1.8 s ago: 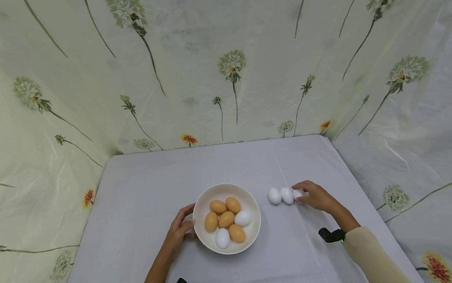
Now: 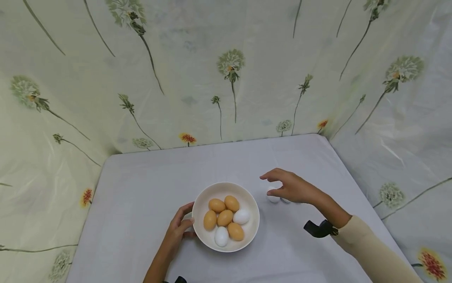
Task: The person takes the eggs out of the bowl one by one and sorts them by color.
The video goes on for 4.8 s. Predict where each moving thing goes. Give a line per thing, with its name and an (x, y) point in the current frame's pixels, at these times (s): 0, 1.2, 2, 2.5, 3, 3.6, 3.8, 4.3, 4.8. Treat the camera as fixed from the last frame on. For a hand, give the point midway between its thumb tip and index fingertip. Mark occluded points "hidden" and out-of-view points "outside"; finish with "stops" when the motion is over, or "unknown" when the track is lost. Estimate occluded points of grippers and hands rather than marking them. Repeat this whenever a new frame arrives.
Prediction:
white egg: (241, 216) (241, 216) (241, 217) (243, 219) (242, 222) (242, 221) (243, 221) (244, 216) (250, 205)
right hand: (272, 185) (246, 205) (243, 212) (246, 215) (246, 221) (246, 222) (247, 220) (247, 217) (253, 207)

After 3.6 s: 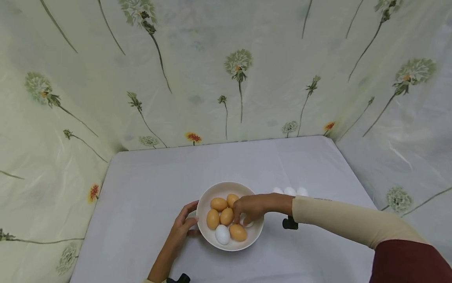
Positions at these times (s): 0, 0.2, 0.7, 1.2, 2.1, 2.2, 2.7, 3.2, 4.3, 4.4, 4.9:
white egg: (246, 221) (247, 221) (248, 216) (255, 205) (282, 191) (289, 191) (313, 189) (316, 191) stops
right hand: (251, 222) (252, 220) (252, 217) (258, 207) (288, 190) (294, 188) (315, 183) (317, 186) (314, 190) stops

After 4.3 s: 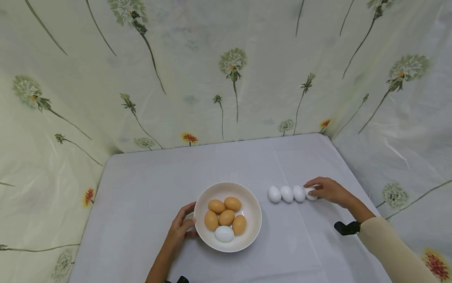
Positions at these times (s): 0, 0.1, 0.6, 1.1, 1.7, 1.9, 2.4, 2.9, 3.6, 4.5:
right hand: (311, 188) (311, 188) (311, 188) (311, 183) (298, 180) (289, 182) (269, 189) (250, 195) (229, 216) (230, 230)

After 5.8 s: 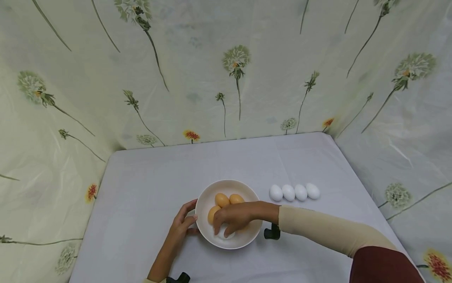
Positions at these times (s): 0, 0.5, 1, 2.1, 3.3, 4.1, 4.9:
white egg: (222, 230) (228, 223) (251, 207) (318, 181) (328, 190) stops
right hand: (231, 232) (234, 224) (256, 205) (319, 176) (326, 184) (324, 186) (327, 178)

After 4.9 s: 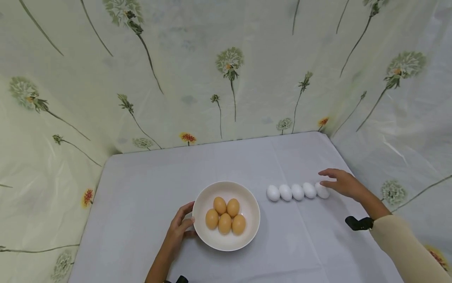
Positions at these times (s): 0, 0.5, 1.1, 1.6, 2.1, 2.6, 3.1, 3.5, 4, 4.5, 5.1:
right hand: (323, 177) (292, 176) (255, 187) (233, 193) (227, 201) (224, 206) (222, 210) (222, 212) (222, 213) (222, 209) (233, 202)

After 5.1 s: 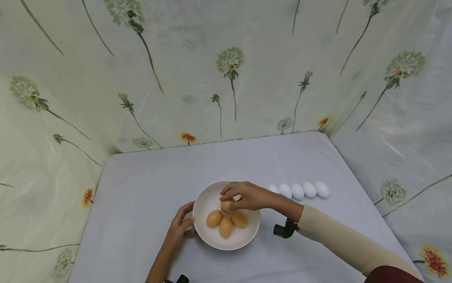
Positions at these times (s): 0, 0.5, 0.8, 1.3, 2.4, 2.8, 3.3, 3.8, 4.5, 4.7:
brown egg: (228, 205) (252, 195) (270, 197) (280, 212) stops
right hand: (233, 201) (257, 193) (274, 194) (284, 207) (283, 211) (282, 210) (285, 210) (292, 202) (269, 198) (261, 198)

